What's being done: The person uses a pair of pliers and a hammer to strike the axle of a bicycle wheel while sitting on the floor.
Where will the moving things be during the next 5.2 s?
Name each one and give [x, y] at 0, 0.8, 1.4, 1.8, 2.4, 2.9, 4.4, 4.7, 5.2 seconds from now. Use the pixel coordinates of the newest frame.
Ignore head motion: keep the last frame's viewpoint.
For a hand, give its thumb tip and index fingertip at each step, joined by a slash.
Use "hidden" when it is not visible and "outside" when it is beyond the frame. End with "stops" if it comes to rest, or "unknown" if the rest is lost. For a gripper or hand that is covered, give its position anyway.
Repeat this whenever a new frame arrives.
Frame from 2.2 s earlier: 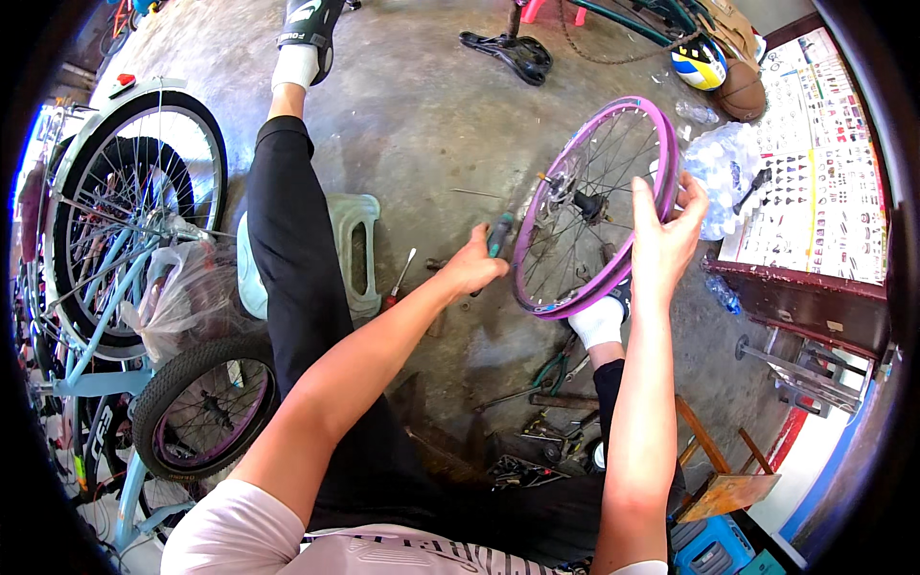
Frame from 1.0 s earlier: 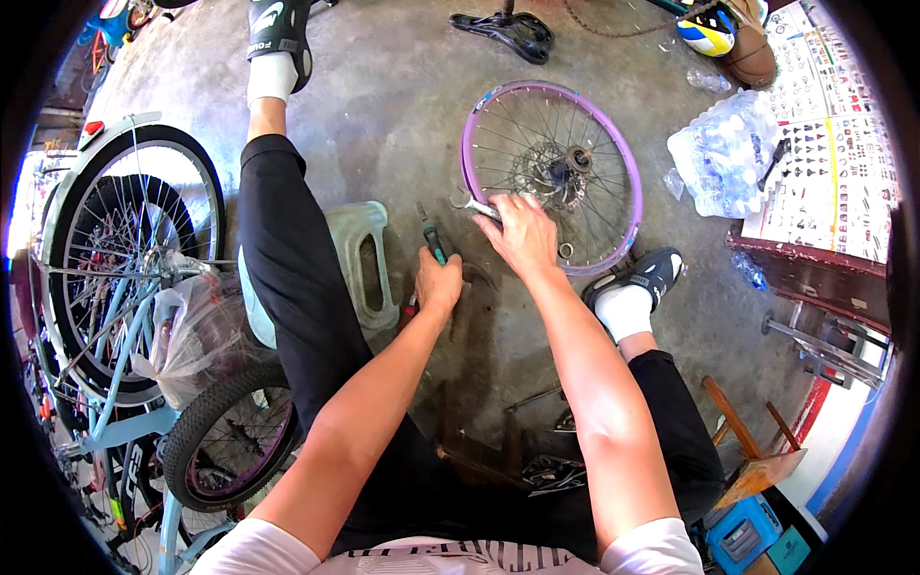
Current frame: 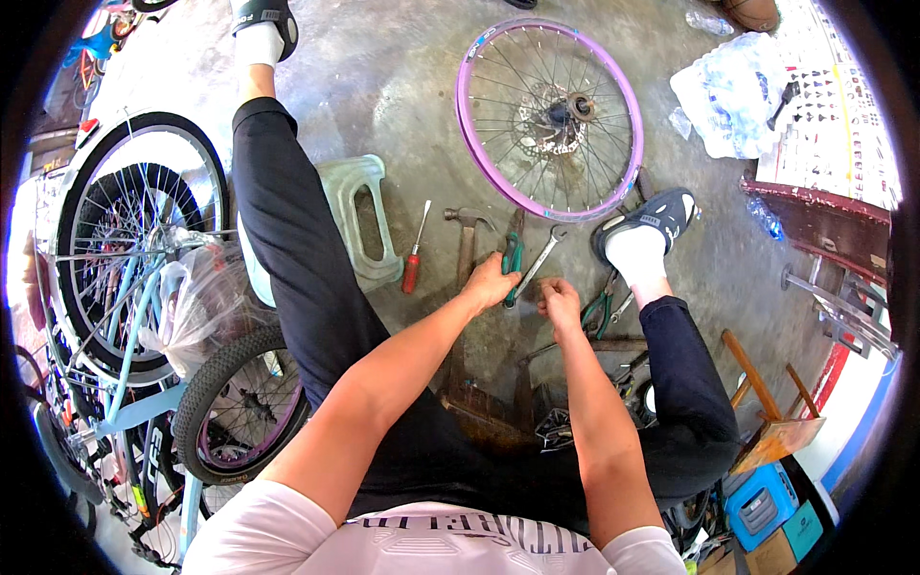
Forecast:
green and grey pliers: [513, 253] [494, 252] [494, 252] [494, 252] [494, 252] [498, 248] [422, 459] [407, 463] [343, 512]
wooden-handled claw hammer: [466, 247] [461, 231] [445, 207] [424, 182] [419, 198] [431, 208] [473, 201] [474, 204] [487, 206]
left hand: [516, 274]/[503, 270] [463, 250]/[440, 245] [431, 217]/[428, 213] [439, 232]/[438, 226] [434, 237]/[435, 227] [433, 235]/[437, 220] [469, 206]/[484, 191] [471, 205]/[481, 189] [475, 218]/[496, 197]
right hand: [543, 283]/[539, 282] [516, 307]/[518, 308] [499, 248]/[502, 247] [478, 179]/[477, 143] [494, 215]/[503, 200] [490, 262]/[521, 269] [503, 370]/[491, 383] [500, 368]/[487, 381] [473, 382]/[449, 377]

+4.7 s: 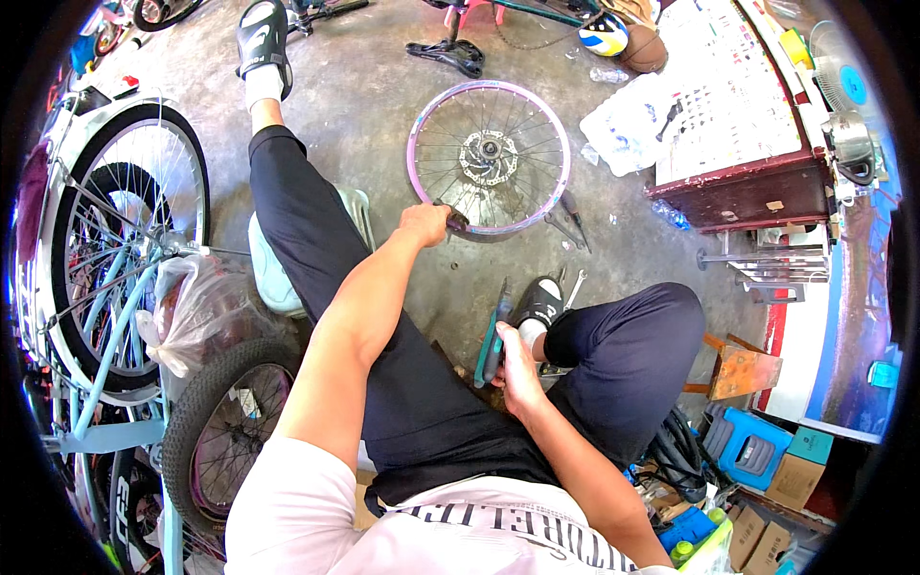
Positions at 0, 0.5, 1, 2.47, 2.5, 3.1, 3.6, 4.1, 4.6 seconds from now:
green and grey pliers: [493, 333] [494, 315] [627, 74] [472, 130] [471, 129] [483, 145] [493, 142] [494, 136] [519, 132]
wooden-handled claw hammer: [451, 218] [458, 223] [460, 229] [440, 255] stops
left hand: [442, 227]/[447, 215] [444, 238]/[458, 222] [443, 254]/[459, 225] [463, 205]/[456, 212] [464, 204]/[456, 212] [488, 222]/[478, 234] [502, 221]/[493, 228] [509, 212]/[495, 221] [506, 230]/[475, 181]
right hand: [502, 324]/[492, 342] [497, 314]/[470, 328] [628, 90]/[600, 104] [504, 168]/[491, 172] [516, 163]/[500, 169] [540, 156]/[529, 155] [525, 162]/[517, 160] [523, 164]/[516, 162] [492, 199]/[491, 204]

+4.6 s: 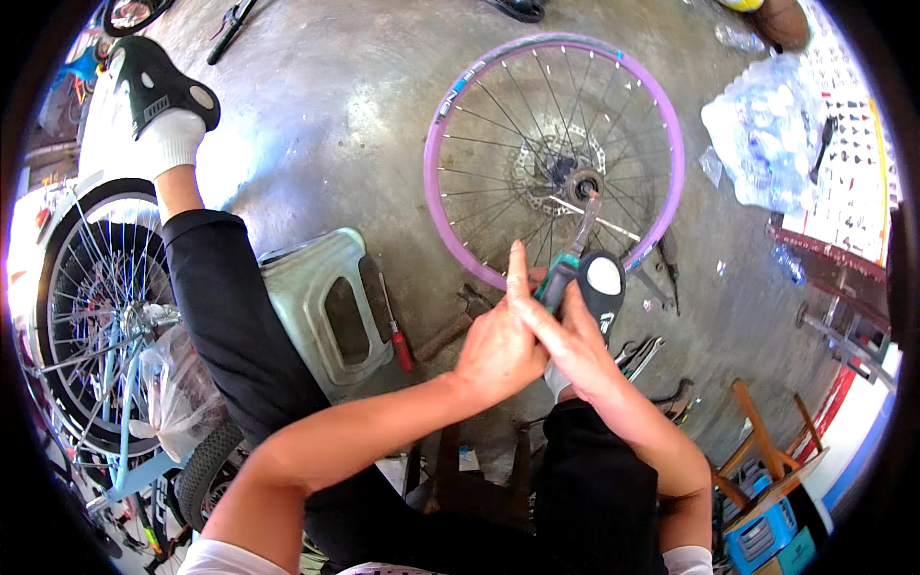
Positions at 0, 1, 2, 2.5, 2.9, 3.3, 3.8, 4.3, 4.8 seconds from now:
green and grey pliers: [565, 264] [617, 185] [615, 173] [606, 167] stops
wooden-handled claw hammer: [453, 326] [453, 326] [453, 326] [449, 316] [585, 100] [623, 98] [643, 4] outside outside
thin metal punch rod: [594, 218] [563, 155] [575, 157] [569, 153] stops
left hand: [546, 332]/[505, 244] [553, 156]/[543, 125] [460, 325]/[443, 315] [452, 345]/[423, 326] [560, 166]/[538, 139] [597, 142]/[566, 126] [640, 53]/[595, 39] [731, 9]/[683, 3] outside
right hand: [521, 301]/[533, 276] [643, 223]/[653, 192] [644, 191]/[646, 164] [640, 185]/[635, 153] [638, 184]/[635, 158] stops

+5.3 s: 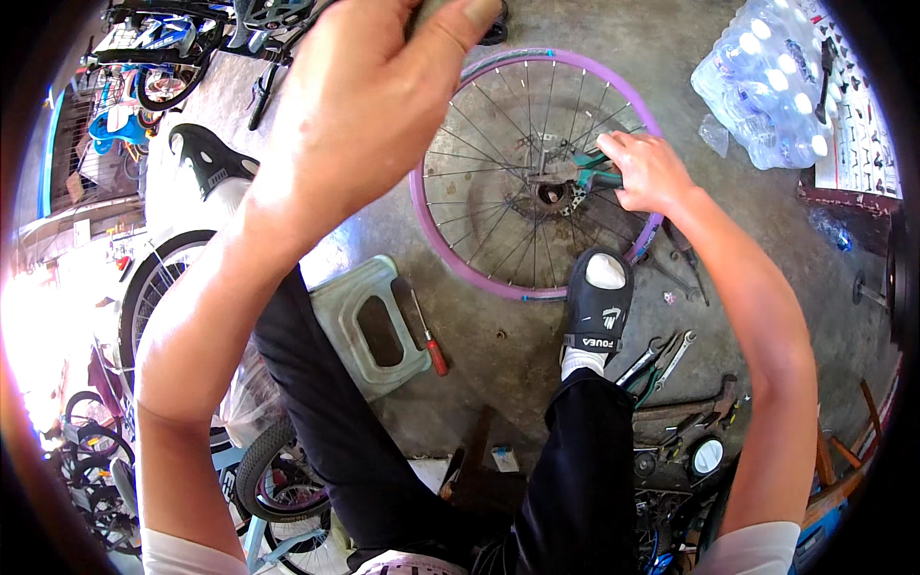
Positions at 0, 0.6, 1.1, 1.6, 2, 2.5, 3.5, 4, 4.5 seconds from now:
green and grey pliers: [582, 170] [593, 170] [589, 170] [590, 169] [580, 165] [569, 172] [575, 165] [567, 161] [561, 163]
wooden-handled claw hammer: [424, 14] [475, 75] [478, 97] [494, 43] [486, 137] [479, 146] [437, 45] [430, 149] [437, 169]
thin metal punch rod: [542, 161] [557, 156] [556, 158] [549, 158] [537, 156] [526, 167] [535, 165] [527, 166] [522, 178]
left hand: [488, 3]/[475, 19] [465, 111]/[449, 113] [467, 135]/[451, 122] [494, 86]/[475, 60] [468, 181]/[451, 154] [457, 185]/[437, 165] [417, 92]/[404, 87] [423, 201]/[409, 177] [429, 221]/[414, 194]
right hand: [622, 182]/[612, 153] [625, 182]/[614, 148] [622, 182]/[611, 150] [623, 180]/[614, 153] [617, 174]/[605, 148] [610, 178]/[595, 151] [625, 168]/[604, 143] [622, 159]/[595, 134] [617, 149]/[587, 129]

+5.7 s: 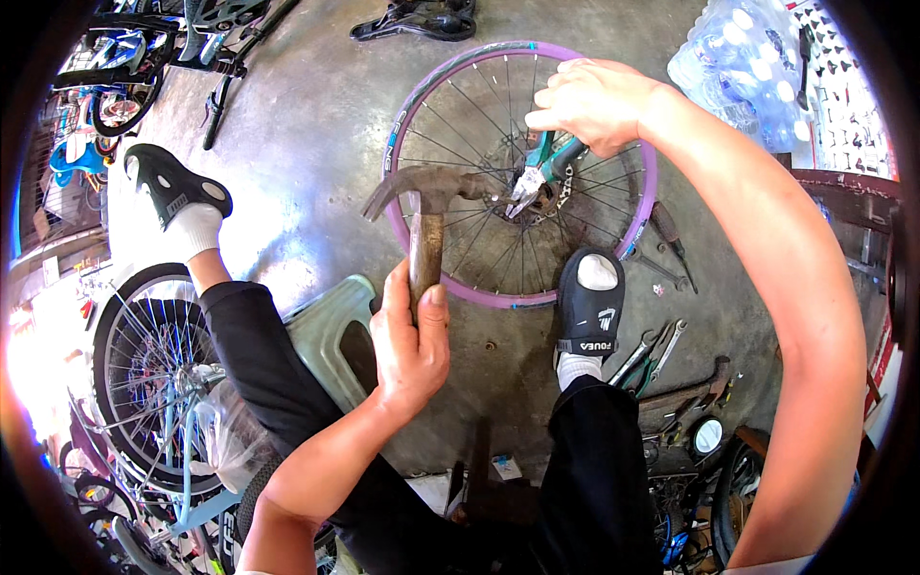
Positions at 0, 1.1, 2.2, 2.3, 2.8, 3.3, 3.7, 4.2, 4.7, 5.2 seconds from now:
green and grey pliers: [542, 168] [592, 228] [594, 246] [578, 226] [571, 218] [568, 208] [568, 198] [568, 192] [558, 194] [547, 177]
wooden-handled claw hammer: [427, 233] hidden [737, 145] [659, 155] [651, 126] [601, 107] [623, 101] [563, 101] [466, 56] [440, 158]
thin metal punch rod: [506, 200] [592, 184] hidden hidden hidden [553, 164] [535, 164] [530, 155] [508, 163] [500, 169]
right hand: [586, 130]/[559, 123] [578, 254]/[600, 239] [583, 258]/[608, 243] [576, 259]/[603, 242] [577, 254]/[603, 232] [587, 255]/[606, 231] [592, 249]/[611, 215] [598, 243]/[612, 208] [596, 233]/[606, 199] [617, 193]/[601, 162]

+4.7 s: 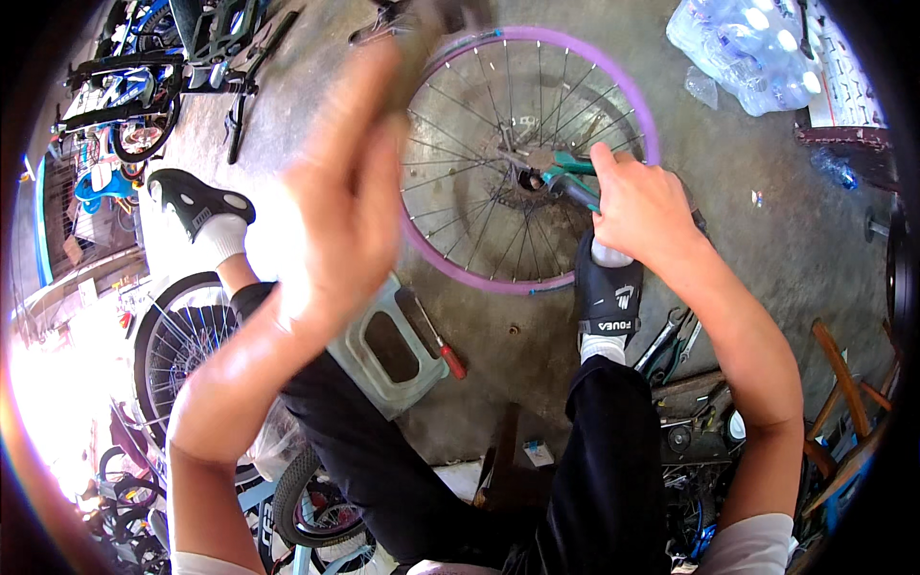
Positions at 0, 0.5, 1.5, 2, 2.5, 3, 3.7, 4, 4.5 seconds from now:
green and grey pliers: [561, 171] [546, 155] [533, 152] [537, 148] [541, 153] [537, 152] [531, 157] [540, 156] [540, 155]
wooden-handled claw hammer: [414, 50] [423, 148] [392, 175] [359, 171] [427, 203] [351, 180] [330, 238] [373, 214] [409, 237]
thin metal punch rod: [507, 145] [498, 152] [490, 170] [498, 164] [500, 172] [495, 167] [496, 183] [505, 181] [507, 182]
left hand: [398, 135]/[394, 67] [390, 190]/[373, 136] [388, 238]/[364, 193] [368, 232]/[340, 186] [404, 242]/[379, 201] [368, 242]/[333, 199] [377, 277]/[334, 251] [394, 264]/[360, 230] [446, 280]/[404, 252]
right hand: [605, 208]/[610, 172] [619, 164]/[599, 134] [605, 136]/[571, 118] [609, 126]/[574, 111] [608, 126]/[575, 111] [608, 127]/[571, 112] [595, 128]/[564, 114] [601, 122]/[570, 109] [593, 121]/[563, 107]

